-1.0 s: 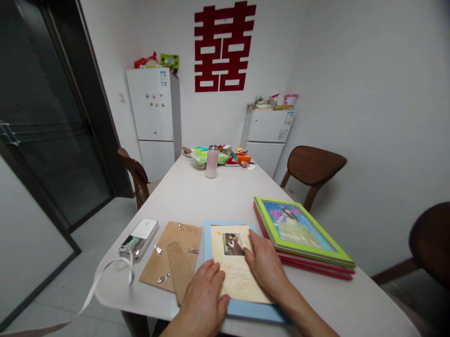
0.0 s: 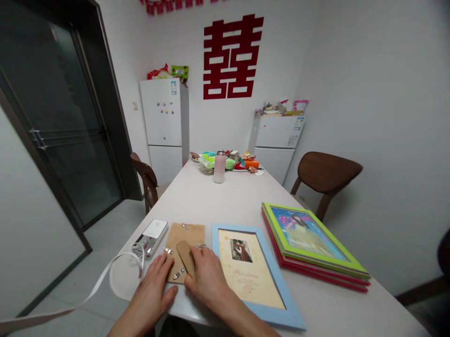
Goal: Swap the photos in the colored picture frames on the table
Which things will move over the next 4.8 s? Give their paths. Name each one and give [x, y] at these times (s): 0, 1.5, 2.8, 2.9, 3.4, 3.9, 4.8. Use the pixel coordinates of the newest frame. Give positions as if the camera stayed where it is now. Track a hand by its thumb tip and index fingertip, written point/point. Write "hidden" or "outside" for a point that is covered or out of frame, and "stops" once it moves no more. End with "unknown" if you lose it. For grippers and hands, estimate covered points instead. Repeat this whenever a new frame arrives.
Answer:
light blue picture frame: [252, 271] [245, 264] [242, 265] stops
brown backing board with stand: [184, 254] [244, 263] [241, 261] [241, 261] [239, 260] [239, 261] [240, 264]
left hand: [170, 285]/[174, 260] [240, 318]/[236, 295] [233, 319]/[231, 296] stops
right hand: [192, 276]/[191, 248] [263, 255]/[257, 258] [248, 285]/[242, 288] [244, 292]/[237, 295] [242, 283]/[231, 278] [221, 258]/[221, 268] [235, 230]/[236, 233]

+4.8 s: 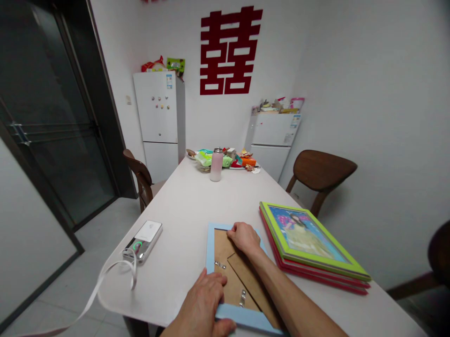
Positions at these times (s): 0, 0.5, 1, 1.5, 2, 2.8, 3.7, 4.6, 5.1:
light blue picture frame: [241, 273] [240, 265] [261, 239] [309, 219] [312, 228] [228, 204] [253, 205] [231, 204] [244, 235]
pink portrait photo with cream paper backing: hidden hidden [261, 235] [306, 216] [309, 225] [228, 202] [255, 204] [231, 202] [245, 234]
lime green picture frame: [308, 237] [308, 237] [308, 237] [308, 237] [325, 262] [229, 226] [227, 208] stops
red picture frame: [316, 275] [316, 275] [316, 275] [316, 275] [324, 272] [231, 234] stops
left hand: [230, 331]/[228, 304] [244, 313]/[236, 294] [271, 273]/[244, 236] [296, 238]/[289, 228] [301, 250]/[290, 233] [212, 219]/[211, 211] [264, 224]/[247, 189] [225, 218]/[232, 236] [238, 249]/[238, 241]
right hand: [233, 231]/[233, 233] [263, 235]/[255, 231] unknown

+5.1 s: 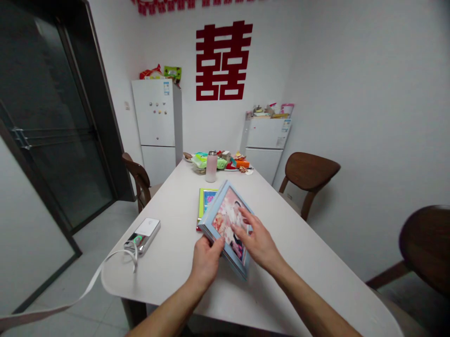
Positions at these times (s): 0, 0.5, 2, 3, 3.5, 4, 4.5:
light blue picture frame: [231, 226] [253, 296] [234, 282] [229, 282] [226, 281] [228, 283] [240, 283]
brown backing board with stand: hidden [267, 300] [236, 278] [224, 277] [220, 276] [224, 277] [238, 280]
left hand: [225, 236]/[226, 231] outside/[276, 327] outside/[219, 292] outside/[215, 312] outside/[214, 309] outside/[211, 318] outside/[232, 310]
right hand: [233, 225]/[235, 210] [280, 273]/[262, 256] [252, 267]/[246, 262] [211, 274]/[209, 277] [220, 249]/[219, 251] [221, 247]/[219, 240] [252, 291]/[243, 271]

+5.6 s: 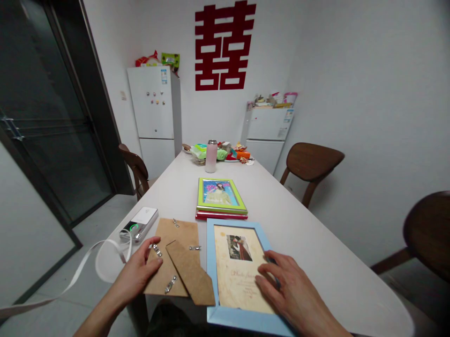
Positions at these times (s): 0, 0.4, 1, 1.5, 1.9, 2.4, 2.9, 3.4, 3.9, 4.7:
light blue picture frame: [246, 271] [250, 271] [253, 278] [248, 270] stops
pink portrait photo with cream paper backing: [242, 266] [248, 266] [248, 260] [202, 257] [206, 261] [210, 250] [245, 256] [249, 264] [243, 264] [245, 265]
left hand: [165, 254]/[162, 239] [167, 256]/[165, 235] [269, 306]/[278, 279] [186, 279]/[185, 259] [188, 281]/[186, 262] [215, 293]/[224, 255] [229, 270]/[219, 241] [229, 313]/[235, 278] [234, 319]/[237, 284] [176, 292]/[174, 254]
right hand: [260, 273]/[258, 271] [276, 261]/[272, 242] [274, 253]/[273, 233] [272, 258]/[272, 245] [263, 257]/[261, 244] [227, 244]/[231, 218] [263, 241]/[269, 228] [262, 243]/[258, 230] [257, 253]/[252, 247] [201, 295]/[189, 262]

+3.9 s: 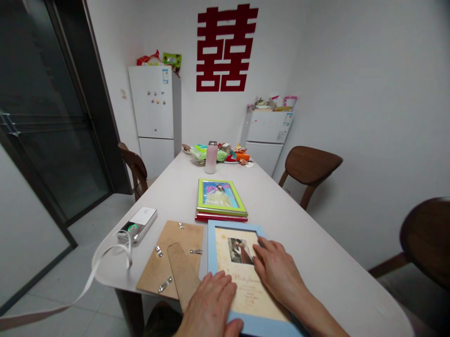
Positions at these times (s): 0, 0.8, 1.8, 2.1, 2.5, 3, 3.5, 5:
brown backing board with stand: [176, 258] [183, 259] [246, 269] stops
left hand: [235, 325]/[238, 288] [175, 296]/[174, 256] outside/[238, 284] outside/[236, 286] outside/[235, 287] outside/[234, 288] outside/[236, 288] outside/[236, 292]
right hand: [258, 256]/[252, 250] [201, 299]/[189, 264] [272, 279]/[262, 265] [266, 256]/[260, 257] [269, 262]/[263, 264] [252, 304]/[246, 307] [251, 294]/[239, 294] [236, 229]/[235, 231]

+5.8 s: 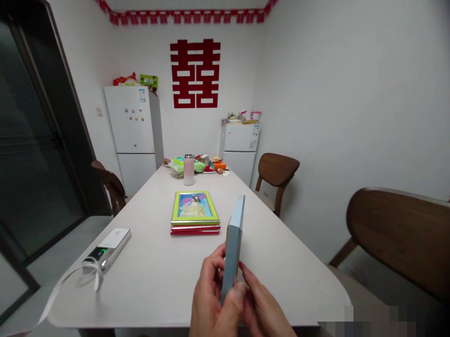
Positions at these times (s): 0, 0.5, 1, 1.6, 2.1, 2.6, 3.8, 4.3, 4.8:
light blue picture frame: [233, 245] [273, 243] [266, 236] [262, 239] stops
pink portrait photo with cream paper backing: hidden [271, 239] [264, 235] stops
lime green picture frame: [194, 207] [194, 207] [194, 207] [193, 207] [196, 245] [206, 291] [201, 287] [199, 281] [200, 281]
left hand: [241, 288]/[237, 273] [253, 266]/[248, 241] [250, 268]/[248, 253] [196, 231]/[199, 232] [187, 248]/[189, 241] [216, 336]/[225, 312] [221, 332]/[228, 316] outside/[190, 294] outside/[189, 311]
right hand: [248, 268]/[234, 258] [291, 239]/[291, 233] unknown

